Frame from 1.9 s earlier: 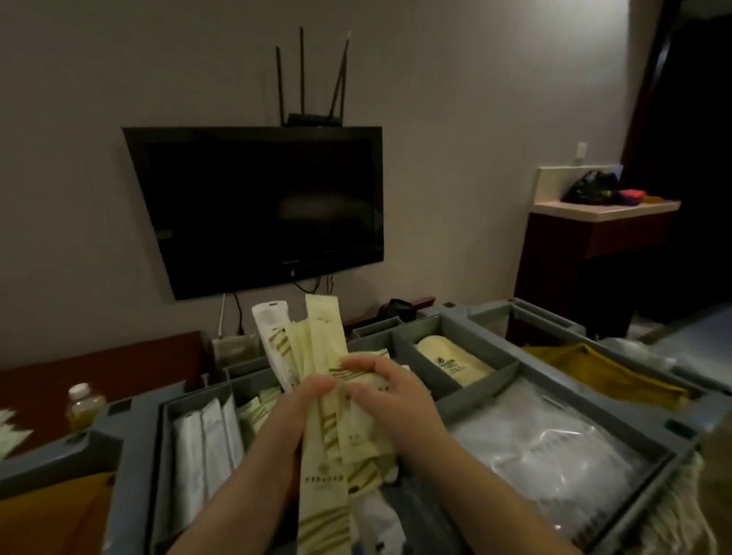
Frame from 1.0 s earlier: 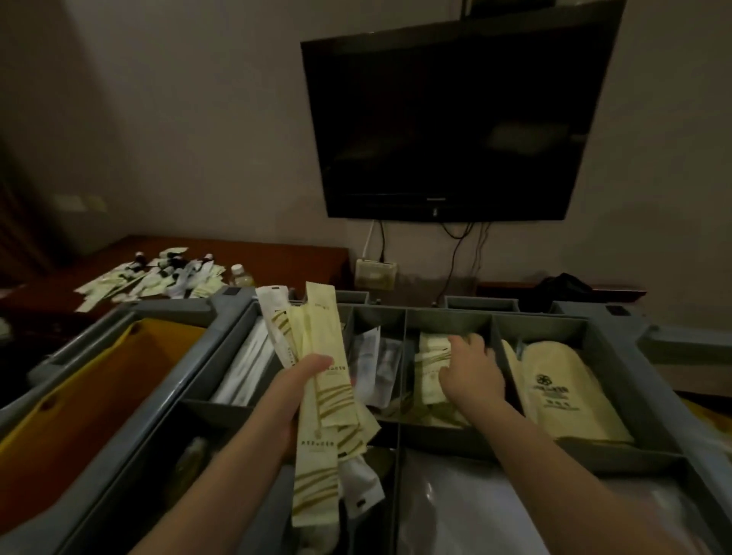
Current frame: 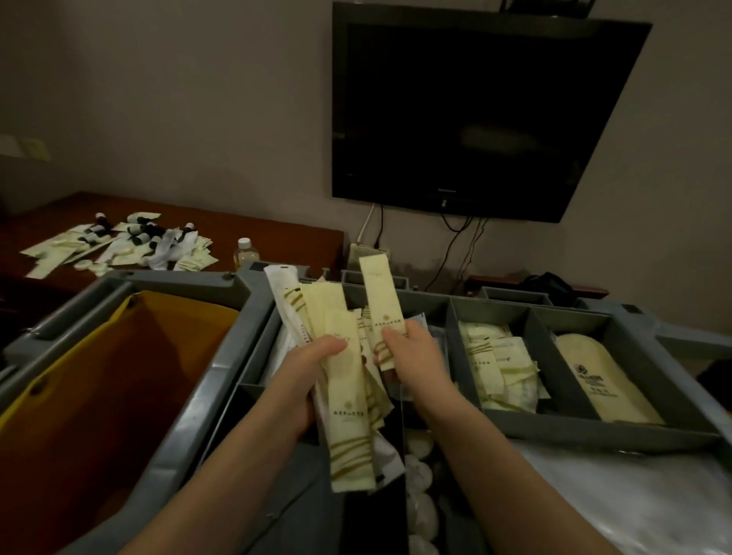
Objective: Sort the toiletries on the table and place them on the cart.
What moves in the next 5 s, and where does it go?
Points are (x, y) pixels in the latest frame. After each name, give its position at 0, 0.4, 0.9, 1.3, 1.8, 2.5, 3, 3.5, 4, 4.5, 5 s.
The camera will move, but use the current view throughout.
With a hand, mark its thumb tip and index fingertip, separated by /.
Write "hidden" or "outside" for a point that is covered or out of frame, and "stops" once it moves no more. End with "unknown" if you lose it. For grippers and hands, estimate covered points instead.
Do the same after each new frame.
long yellow striped packet: (383, 311) (350, 335) hidden hidden hidden hidden hidden hidden hidden hidden hidden
long yellow striped packet: (348, 403) (296, 391) (339, 347) (356, 345) (340, 336) (340, 336) hidden hidden hidden hidden hidden
long yellow striped packets: (323, 332) (269, 331) (289, 357) (277, 354) (304, 357) (371, 340) (364, 336) (371, 333) stops
bunch of long white packets: (315, 372) (265, 377) (272, 399) (263, 390) (278, 397) (276, 377) (273, 377) (273, 364) (284, 339) (306, 324) (303, 328)
left hand: (351, 343)/(355, 333) (298, 341)/(298, 335) (295, 352)/(295, 338) (282, 349)/(278, 339) (299, 339)/(307, 340) (283, 358)/(291, 349) (281, 355)/(283, 344) (274, 331)/(277, 328) (267, 322)/(268, 323) (285, 303)/(273, 284) (304, 345)/(287, 345)
right hand: (386, 326)/(380, 325) (281, 364)/(297, 338) (322, 344)/(329, 334) (360, 335)/(376, 304) (285, 375)/(301, 343) (356, 337)/(394, 303) (348, 348)/(364, 344) (252, 378)/(276, 338) (301, 315)/(315, 313) (319, 308)/(327, 286) (313, 336)/(320, 330)

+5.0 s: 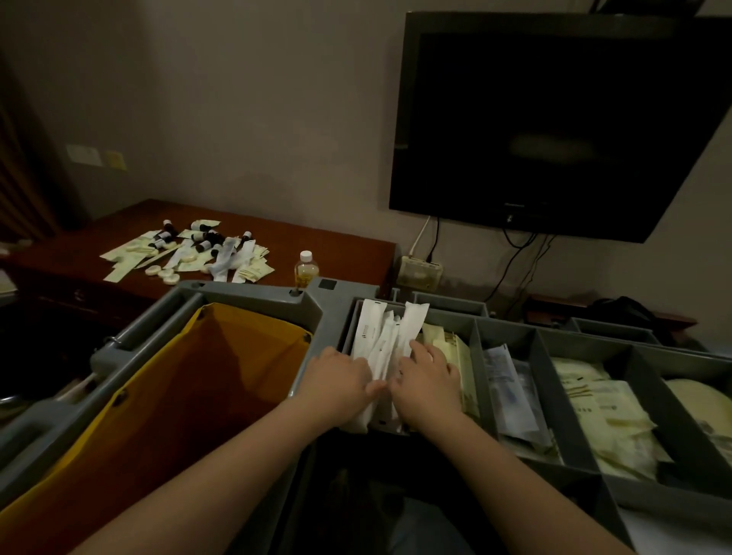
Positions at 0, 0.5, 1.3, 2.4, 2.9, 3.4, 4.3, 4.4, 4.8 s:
bunch of long white packets: (381, 357) (384, 360) (378, 376) (396, 380) (396, 380) hidden hidden hidden hidden
left hand: (383, 377)/(360, 373) (377, 351)/(372, 340) (383, 339)/(383, 315) (419, 442)/(422, 426) unknown
right hand: (392, 367)/(396, 358) (393, 340)/(403, 316) (391, 353)/(393, 317) (478, 460)/(456, 430) unknown

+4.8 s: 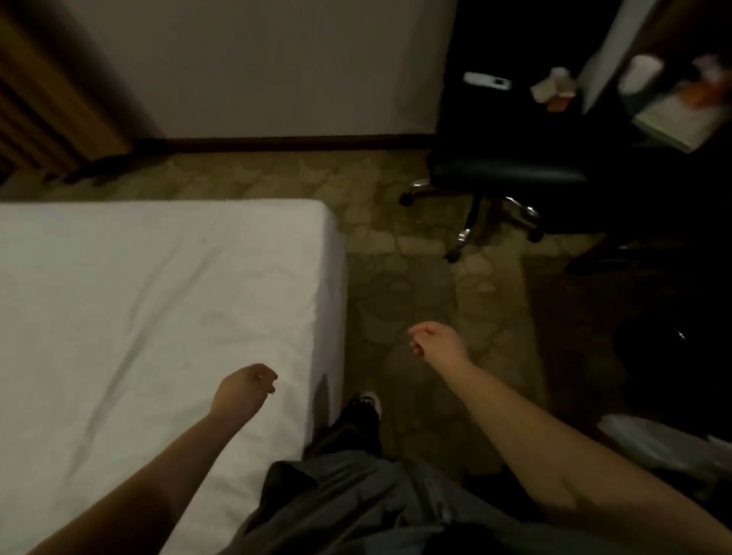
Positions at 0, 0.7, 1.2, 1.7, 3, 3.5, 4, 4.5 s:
long yellow striped packet: hidden outside outside outside outside outside outside (623, 470)
left hand: (267, 377)/(277, 383) (681, 232)/(671, 241) outside outside outside outside outside outside
right hand: (415, 334)/(403, 337) outside outside outside outside outside outside outside

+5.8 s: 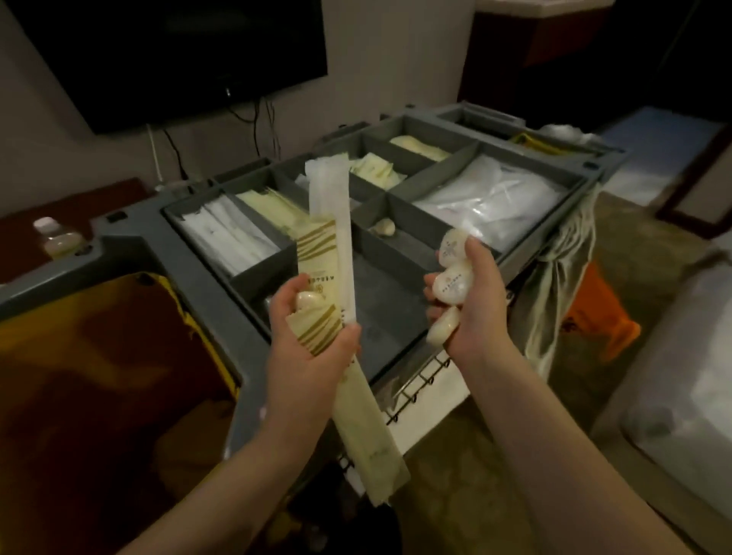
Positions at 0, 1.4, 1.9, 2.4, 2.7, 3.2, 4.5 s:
handful of small round soaps: (451, 285) (410, 252) stops
small round soap: (309, 301) (326, 228) (318, 231) (318, 230) (334, 204) (308, 203) (414, 204)
long yellow striped packet: (355, 406) (378, 290) (372, 290) (374, 290) (391, 268) (370, 211) hidden
long yellow striped packet: (319, 266) (313, 205) (307, 208) (309, 207) (325, 181) (296, 187) (326, 216)
long white packet: (335, 229) (308, 174) (305, 180) (310, 179) (328, 156) (297, 175) (333, 182)
left hand: (356, 321)/(311, 274) (354, 228)/(310, 212) (348, 232)/(307, 215) (349, 230)/(307, 212) (356, 202)/(320, 186) (316, 194)/(294, 184) (355, 226)/(303, 197)
right hand: (461, 237)/(433, 251) (427, 194)/(429, 199) (412, 203)/(403, 195) (427, 265)/(411, 252) (393, 253)/(368, 214) (362, 185)/(348, 179) (413, 216)/(405, 199)

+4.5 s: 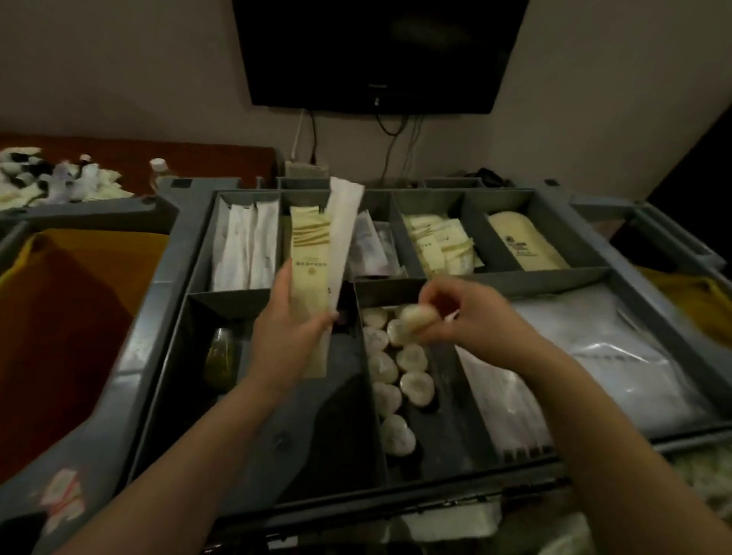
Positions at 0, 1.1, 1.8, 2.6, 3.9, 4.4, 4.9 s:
small round soap: (419, 320) (431, 419) stops
long yellow striped packet: (310, 280) (291, 278) (317, 220) (306, 236) stops
long white packet: (340, 246) (317, 247) (218, 255) (235, 226) (240, 244) (233, 240) (233, 240)
left hand: (337, 308)/(296, 248) (317, 295)/(290, 264) (243, 267)/(237, 255) (234, 227)/(223, 219) (252, 222)/(245, 199) (248, 236)/(244, 216) (277, 270)/(279, 267)
right hand: (410, 334)/(412, 309) (394, 362)/(402, 358) (303, 203)/(302, 209) (256, 228)/(248, 206) (266, 227)/(260, 217) (288, 220)/(282, 211) (388, 255)/(374, 249)

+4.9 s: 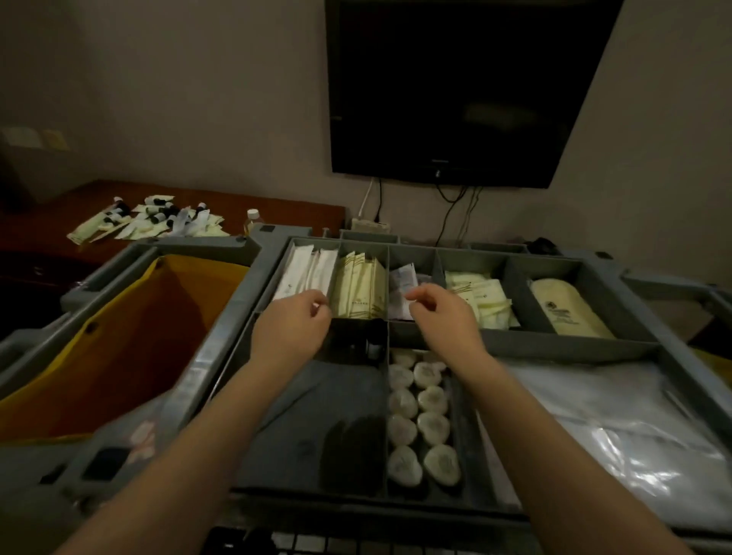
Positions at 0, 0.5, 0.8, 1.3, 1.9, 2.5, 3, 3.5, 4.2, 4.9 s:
long white packet: hidden hidden hidden hidden hidden hidden (105, 221) (105, 221) (105, 221) (83, 228)
left hand: (323, 298)/(326, 298) outside outside outside outside outside outside outside (128, 216)/(130, 211) (115, 212)/(123, 200)
right hand: (415, 299)/(404, 293) (536, 531)/(527, 529) outside outside outside outside outside (61, 226)/(57, 224) (151, 216)/(172, 210) (155, 212)/(170, 208)

